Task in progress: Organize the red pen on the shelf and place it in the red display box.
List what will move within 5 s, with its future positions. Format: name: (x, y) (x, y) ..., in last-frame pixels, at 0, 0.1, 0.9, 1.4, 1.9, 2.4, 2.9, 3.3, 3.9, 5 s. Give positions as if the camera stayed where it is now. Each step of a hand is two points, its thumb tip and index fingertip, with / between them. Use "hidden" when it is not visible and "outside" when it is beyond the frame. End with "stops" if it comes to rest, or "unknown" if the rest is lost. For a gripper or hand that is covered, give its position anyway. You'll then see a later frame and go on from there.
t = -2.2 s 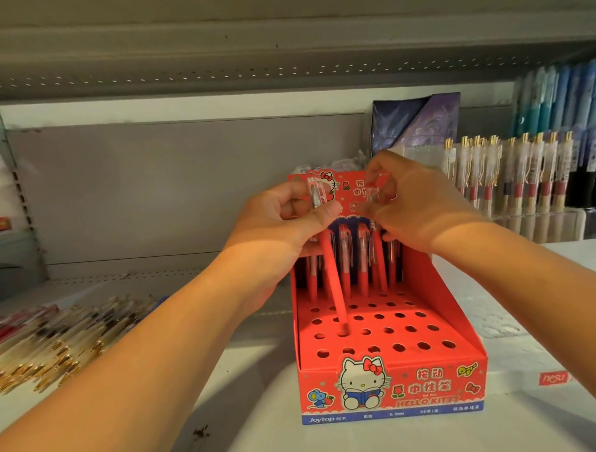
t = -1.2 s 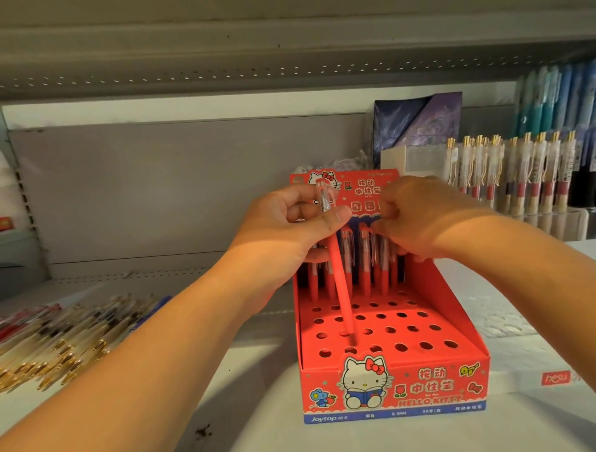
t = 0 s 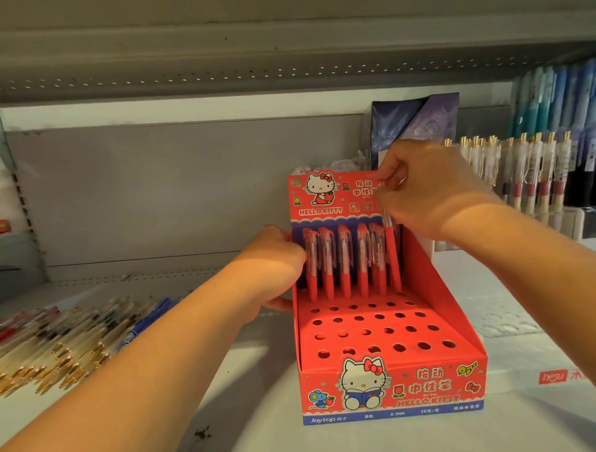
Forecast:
red pen with clear cap: (391, 242) (392, 244) (398, 259) hidden hidden hidden hidden hidden hidden hidden
bunch of red pens: (17, 324) (17, 324) (17, 324) (17, 324) (17, 324) (17, 324) outside outside outside outside
left hand: (295, 259)/(309, 249) (293, 261)/(308, 248) (298, 257)/(306, 245) (229, 287)/(239, 264) (19, 346)/(43, 314) outside outside outside outside outside
right hand: (379, 189)/(375, 181) (377, 194)/(375, 187) (391, 220)/(390, 220) (308, 249)/(290, 223) (145, 315)/(153, 290) outside/(7, 303) (21, 315)/(30, 323) (17, 329)/(5, 335) (20, 334)/(12, 337) outside

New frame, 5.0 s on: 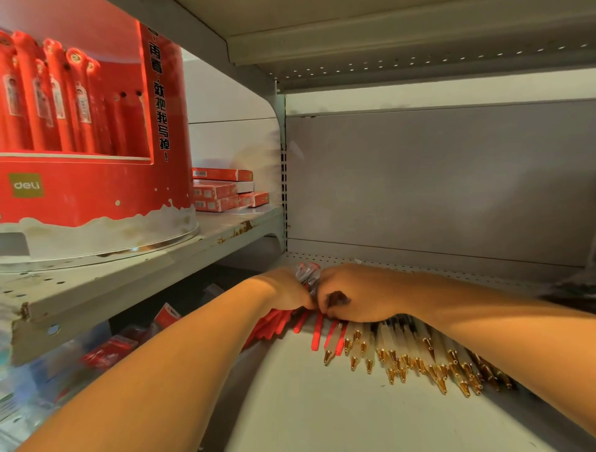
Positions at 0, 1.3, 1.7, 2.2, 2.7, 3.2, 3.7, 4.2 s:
bunch of red pens: (277, 315) (287, 318) (287, 312) (328, 267) (570, 282) outside outside outside
red pen with clear cap: hidden (335, 329) (334, 306) (398, 252) outside hidden outside outside
left hand: (313, 304)/(302, 308) (303, 319)/(296, 312) (294, 314)/(292, 311) (346, 268)/(346, 258) outside unknown
right hand: (325, 310)/(320, 315) (315, 316)/(326, 308) (327, 303)/(331, 304) (391, 250)/(385, 247) outside unknown

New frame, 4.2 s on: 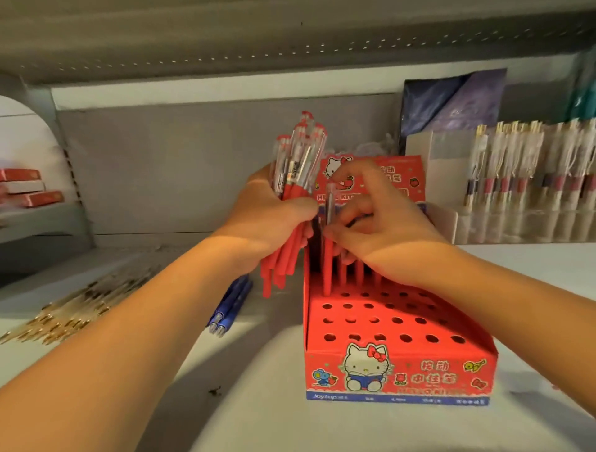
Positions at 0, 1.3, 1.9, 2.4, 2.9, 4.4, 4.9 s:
bunch of red pens: (291, 200) (282, 213) (288, 218) (295, 225) (296, 232) (286, 231) (290, 230)
red pen with clear cap: (329, 240) (327, 260) stops
red pen with clear cap: hidden (332, 214) (344, 245) (346, 257) stops
red pen with clear cap: hidden hidden hidden hidden hidden (371, 239) (363, 257)
left hand: (309, 211)/(310, 193) (315, 215)/(315, 215) (319, 224)/(313, 222) (326, 236)/(323, 233) (327, 248)/(323, 247) (311, 258)/(306, 246) (322, 245)/(318, 238)
right hand: (325, 229)/(330, 181) (351, 189)/(341, 173) (352, 223)/(334, 198) (343, 195)/(344, 181) (360, 173)/(360, 172) (371, 178)/(366, 174) (354, 225)/(351, 226)

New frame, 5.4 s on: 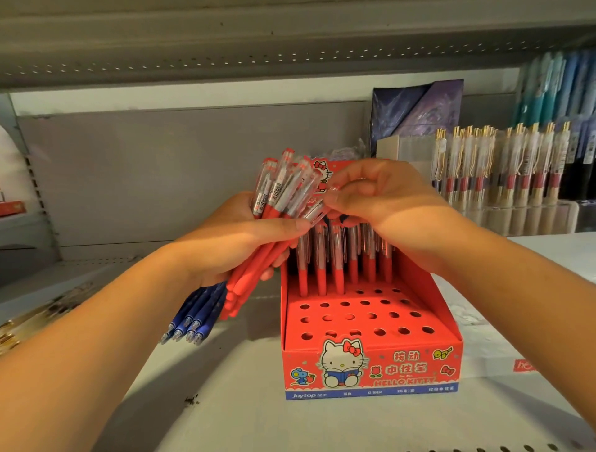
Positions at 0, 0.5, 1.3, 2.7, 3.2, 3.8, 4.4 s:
red pen with clear cap: (289, 240) (341, 226) (359, 253) stops
red pen with clear cap: hidden hidden hidden (355, 224) (374, 238) (372, 245) (379, 234)
left hand: (314, 233)/(300, 234) (299, 223)/(286, 235) (307, 232)/(294, 239) (316, 227)/(293, 247) (314, 230)/(290, 248) (315, 234)/(293, 249) (316, 232)/(295, 242)
right hand: (320, 198)/(326, 191) (352, 163)/(355, 155) (353, 217)/(354, 216) (363, 165)/(357, 158) (356, 185)/(355, 176) (366, 180)/(361, 181) (369, 178)/(369, 176)

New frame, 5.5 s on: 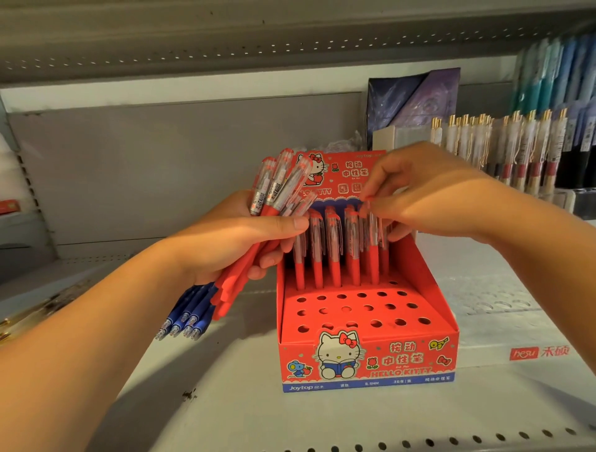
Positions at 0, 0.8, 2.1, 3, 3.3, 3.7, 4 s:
bunch of red pens: (263, 228) (271, 236) (263, 220) (269, 224) (267, 220) (254, 211) (251, 211)
red pen with clear cap: hidden (304, 240) (397, 222) (385, 246) stops
red pen with clear cap: hidden hidden hidden hidden (287, 220) (284, 230) (306, 233)
left hand: (312, 230)/(294, 236) (314, 241)/(324, 246) (309, 228)/(309, 227) (311, 214)/(325, 226) (312, 208)/(323, 203) (289, 186)/(300, 187) (283, 192)/(284, 191)
right hand: (368, 206)/(360, 202) (325, 214)/(326, 202) (397, 171)/(378, 161) (387, 194)/(366, 192) (307, 193)/(309, 181) (317, 188)/(318, 172) (326, 178)/(321, 164)

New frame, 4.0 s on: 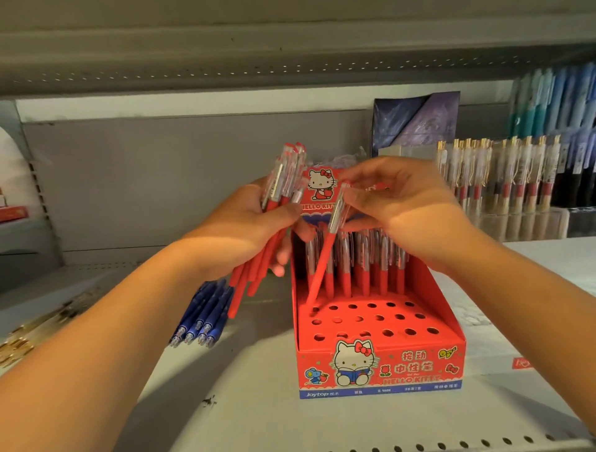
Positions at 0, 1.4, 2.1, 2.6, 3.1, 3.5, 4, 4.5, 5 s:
bunch of red pens: (270, 224) (277, 220) (273, 218) (274, 222) (277, 227) (282, 232) (276, 223) (276, 229) (287, 241)
red pen with clear cap: (327, 247) (310, 264) stops
red pen with clear cap: hidden (291, 226) (338, 238) (334, 245) (330, 265) stops
red pen with clear cap: hidden hidden hidden hidden hidden (307, 223) (350, 238) (351, 253) (353, 264)
left hand: (300, 207)/(302, 206) (316, 207)/(318, 214) (307, 196)/(310, 217) (307, 197)/(309, 228) (314, 204)/(320, 229) (323, 213)/(332, 213) (313, 208)/(315, 213) (319, 209)/(298, 237) (325, 220)/(325, 249)
right hand: (342, 194)/(338, 182) (314, 202)/(319, 179) (341, 193)/(352, 182) (332, 210)/(340, 188) (328, 234)/(326, 227) (334, 197)/(337, 187) (347, 198)/(357, 175) (339, 222)/(345, 201) (346, 235)/(351, 234)

